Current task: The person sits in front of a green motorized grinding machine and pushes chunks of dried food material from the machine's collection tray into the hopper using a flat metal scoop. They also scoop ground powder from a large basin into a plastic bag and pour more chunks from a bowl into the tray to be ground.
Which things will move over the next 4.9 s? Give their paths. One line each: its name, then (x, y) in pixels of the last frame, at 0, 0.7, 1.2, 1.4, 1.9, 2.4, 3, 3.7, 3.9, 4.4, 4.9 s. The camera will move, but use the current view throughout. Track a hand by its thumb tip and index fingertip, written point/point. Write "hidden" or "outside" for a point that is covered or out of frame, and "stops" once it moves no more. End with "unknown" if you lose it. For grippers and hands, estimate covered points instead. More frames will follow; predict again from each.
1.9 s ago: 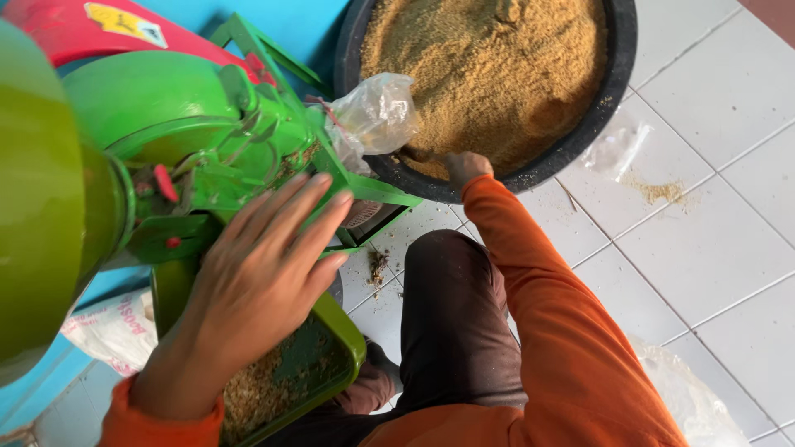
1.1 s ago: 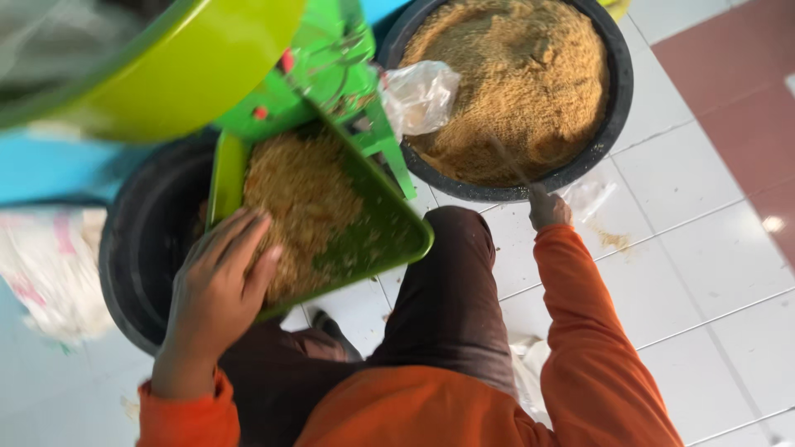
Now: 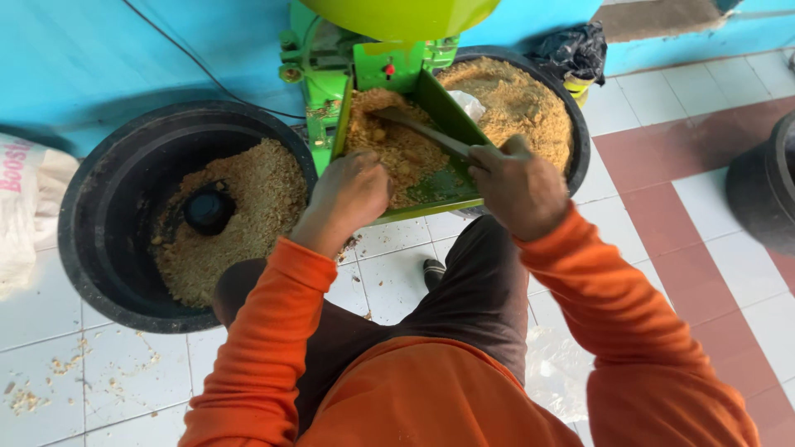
wooden spatula: (435, 135) (419, 134) (442, 132) (441, 138) (414, 144) (433, 146) (449, 143) (416, 140) (442, 140) (447, 135) (448, 145)
left hand: (386, 180)/(374, 187) (376, 183)/(376, 192) (367, 181)/(369, 192) (361, 179)/(367, 186) (361, 182)/(367, 186) (363, 186)/(370, 188) (361, 183)/(365, 186) (347, 171)/(336, 183) (361, 147)/(353, 155) (352, 148)/(343, 159) (363, 187)/(347, 190)
right hand: (475, 168)/(476, 155) (452, 172)/(447, 159) (471, 172)/(463, 157) (480, 188)/(476, 173) (441, 182)/(436, 166) (471, 192)/(474, 191) (503, 197)/(493, 169) (441, 178)/(442, 159) (475, 176)/(475, 162) (473, 172)/(475, 156) (468, 179)/(466, 163)

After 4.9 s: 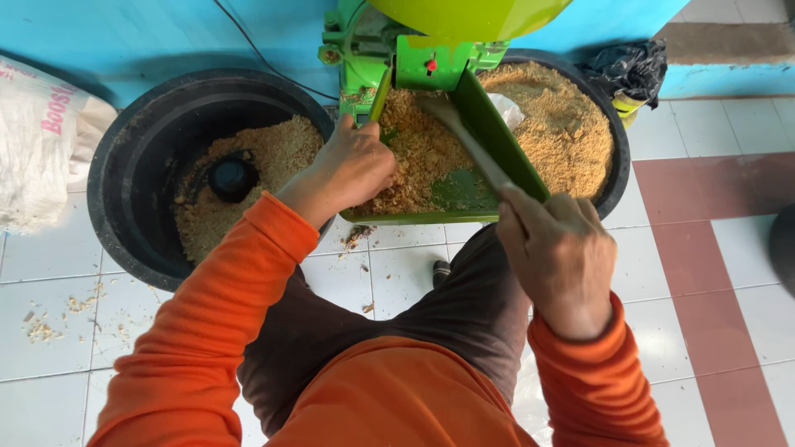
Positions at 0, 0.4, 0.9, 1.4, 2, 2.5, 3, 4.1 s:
wooden spatula: (478, 154) (440, 161) (492, 157) (492, 152) (489, 156) (458, 156) (495, 162) (525, 210)
left hand: (385, 180)/(368, 181) (384, 175)/(377, 177) (384, 128)/(378, 141) (393, 203)/(388, 199) (374, 162)/(365, 168) (382, 165)/(372, 175) (397, 132)/(387, 148) (381, 191)/(373, 195)
right hand: (494, 193)/(494, 175) (458, 199)/(463, 180) (516, 202)/(519, 185) (524, 196)/(526, 178) (522, 207)/(525, 187) (474, 186)/(475, 170) (525, 212)/(528, 193) (589, 256)/(584, 229)

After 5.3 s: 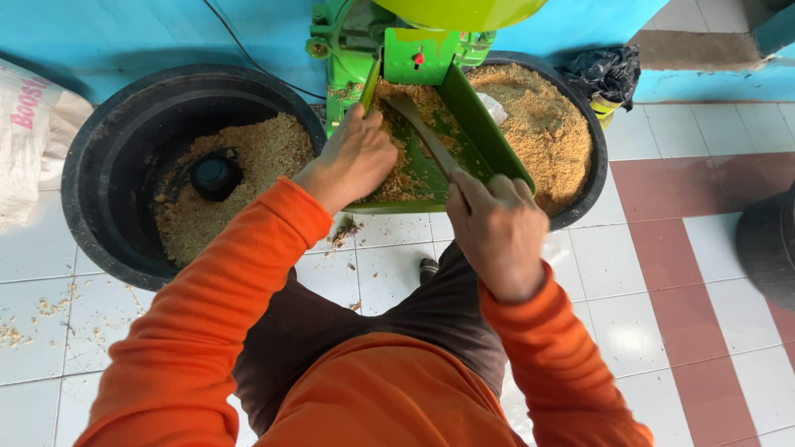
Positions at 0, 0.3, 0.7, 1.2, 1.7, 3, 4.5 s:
wooden spatula: (435, 147) (441, 150) (431, 136) (464, 137) (477, 180) (363, 47) (415, 115)
left hand: (377, 156)/(367, 167) (375, 162)/(366, 169) (370, 159)/(364, 163) (380, 165)/(373, 171) (379, 132)/(389, 123) (375, 90)/(382, 72) (399, 132)/(399, 117)
right hand: (467, 191)/(472, 180) (463, 183)/(466, 170) (452, 173)/(457, 159) (485, 174)/(489, 163) (534, 228)/(536, 208) (391, 173)/(362, 196) (434, 147)/(432, 129)

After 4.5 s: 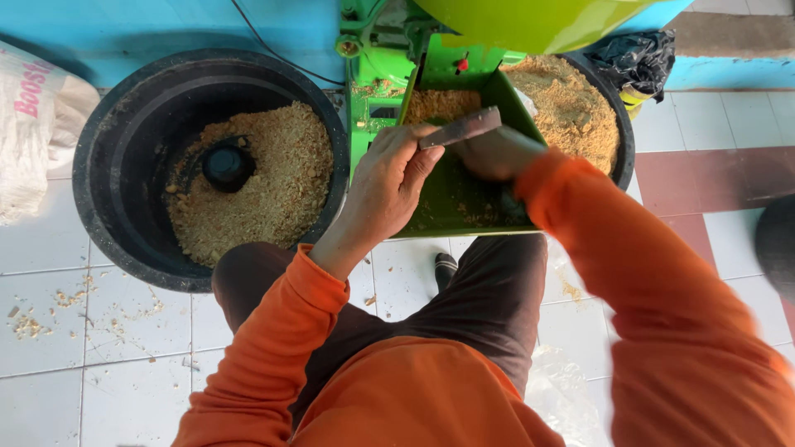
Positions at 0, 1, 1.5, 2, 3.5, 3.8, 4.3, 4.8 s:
wooden spatula: (457, 130) (560, 180) (493, 153) (493, 167) (501, 188) (484, 154) (498, 150) (500, 150)
left hand: (439, 149)/(438, 131) (433, 178)/(428, 147) (417, 184)/(422, 165) (427, 187)/(421, 186) (416, 185)/(421, 181) stops
right hand: (462, 148)/(459, 128) (620, 206)/(663, 202) (524, 195)/(548, 192) (521, 203)/(541, 206) (534, 238)/(550, 240) (499, 203)/(515, 199) (513, 193)/(527, 187) (521, 194)/(533, 190)

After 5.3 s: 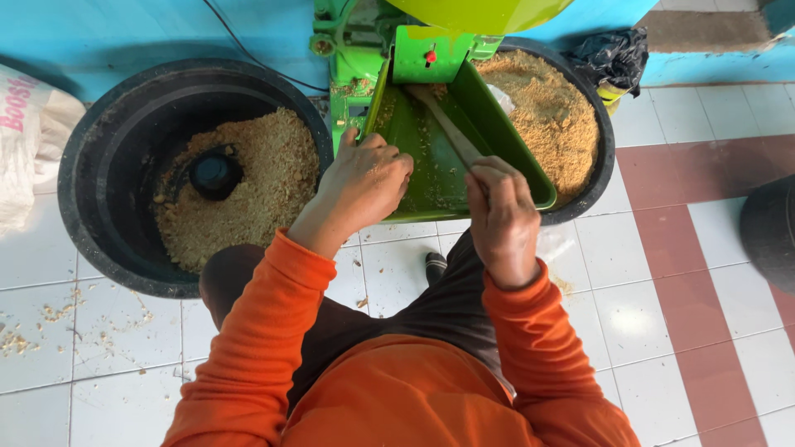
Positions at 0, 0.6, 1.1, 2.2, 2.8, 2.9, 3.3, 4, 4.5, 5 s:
wooden spatula: (457, 139) (469, 132) (469, 130) (493, 145) (513, 156) (526, 147) (533, 157) hidden hidden hidden
left hand: (401, 181)/(399, 179) (404, 182)/(400, 174) (404, 180)/(399, 173) (407, 183)/(403, 170) (400, 178)/(400, 173) (400, 172)/(398, 168) (377, 132)/(380, 116) (349, 176)/(322, 139) (124, 253)/(88, 245) (217, 197)/(191, 187)
right hand: (474, 181)/(485, 175) (483, 170)/(494, 163) (487, 159)/(498, 154) (523, 183)/(534, 182) (582, 200)/(599, 203) (602, 204)/(622, 210) (628, 200)/(641, 209) (640, 258)/(672, 253) (507, 239)/(535, 228) (259, 219)/(233, 197)

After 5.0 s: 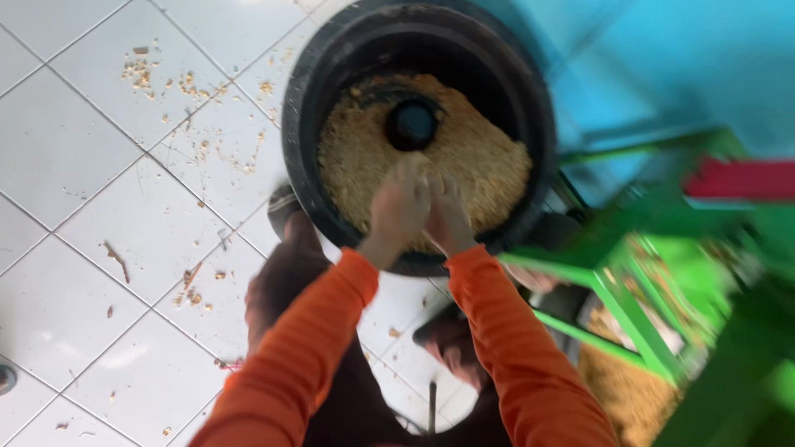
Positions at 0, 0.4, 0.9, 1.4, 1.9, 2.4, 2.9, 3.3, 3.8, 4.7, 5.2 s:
small black bowl: (411, 124) (411, 124) (423, 128) (452, 119) (455, 114) (462, 112) (340, 131) (421, 100) (365, 152) (371, 177) (424, 171)
left hand: (425, 181)/(416, 149) (444, 193)/(434, 163) (414, 207)/(403, 178) (413, 209)/(402, 182) (421, 214)/(411, 186) (425, 212)/(417, 184) (432, 202)/(421, 175) (430, 197)/(420, 172) (443, 195)/(432, 168) (449, 211)/(436, 191) (396, 154)/(380, 132)
right hand: (413, 206)/(419, 172) (397, 152)/(385, 135) (392, 143)/(399, 117) (429, 142)/(439, 112) (449, 141)/(443, 109) (460, 145)/(470, 105) (345, 162)/(328, 135) (416, 130)/(423, 100) (371, 180)/(360, 151) (384, 163)/(382, 155) (466, 171)/(440, 158)

